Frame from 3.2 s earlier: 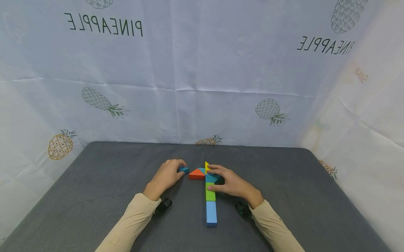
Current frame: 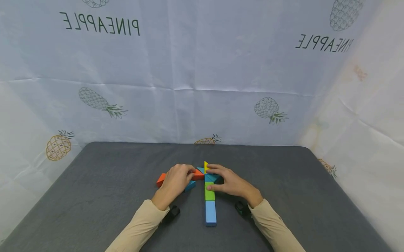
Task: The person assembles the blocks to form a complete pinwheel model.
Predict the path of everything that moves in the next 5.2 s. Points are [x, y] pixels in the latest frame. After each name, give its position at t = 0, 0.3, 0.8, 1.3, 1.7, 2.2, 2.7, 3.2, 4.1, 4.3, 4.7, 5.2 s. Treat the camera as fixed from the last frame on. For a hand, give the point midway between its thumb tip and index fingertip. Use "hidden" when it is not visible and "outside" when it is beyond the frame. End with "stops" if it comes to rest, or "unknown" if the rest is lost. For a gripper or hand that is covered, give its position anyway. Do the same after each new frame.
blue triangular block: [189, 185] [189, 185] [189, 185] [189, 185] [190, 184] [191, 184] [196, 181] [199, 181] stops
left hand: [195, 175] [195, 174] [194, 174] [193, 176] [192, 185] [191, 189] [196, 186] [198, 185] [198, 184] [198, 183] [198, 183] [193, 179]

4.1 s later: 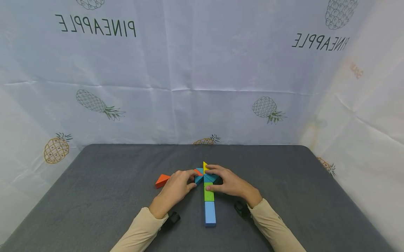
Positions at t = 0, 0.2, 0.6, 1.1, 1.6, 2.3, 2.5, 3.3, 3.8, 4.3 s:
orange triangular block: [162, 181] [162, 181] [162, 181] [162, 181] [163, 180] [164, 180] [165, 180] [169, 182] [174, 187] [180, 191]
left hand: [197, 184] [197, 184] [197, 184] [192, 180] [178, 176] [167, 179] [166, 182] [170, 184] [177, 190] [183, 194]

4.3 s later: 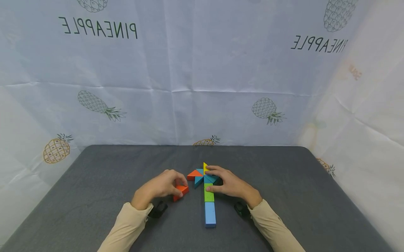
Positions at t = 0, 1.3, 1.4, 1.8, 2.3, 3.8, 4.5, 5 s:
orange triangular block: [181, 191] [189, 192] [190, 192] [193, 192] [196, 190] [199, 186] stops
left hand: [183, 194] [185, 199] [186, 199] [190, 197] [194, 196] [199, 189] [199, 186] [199, 186]

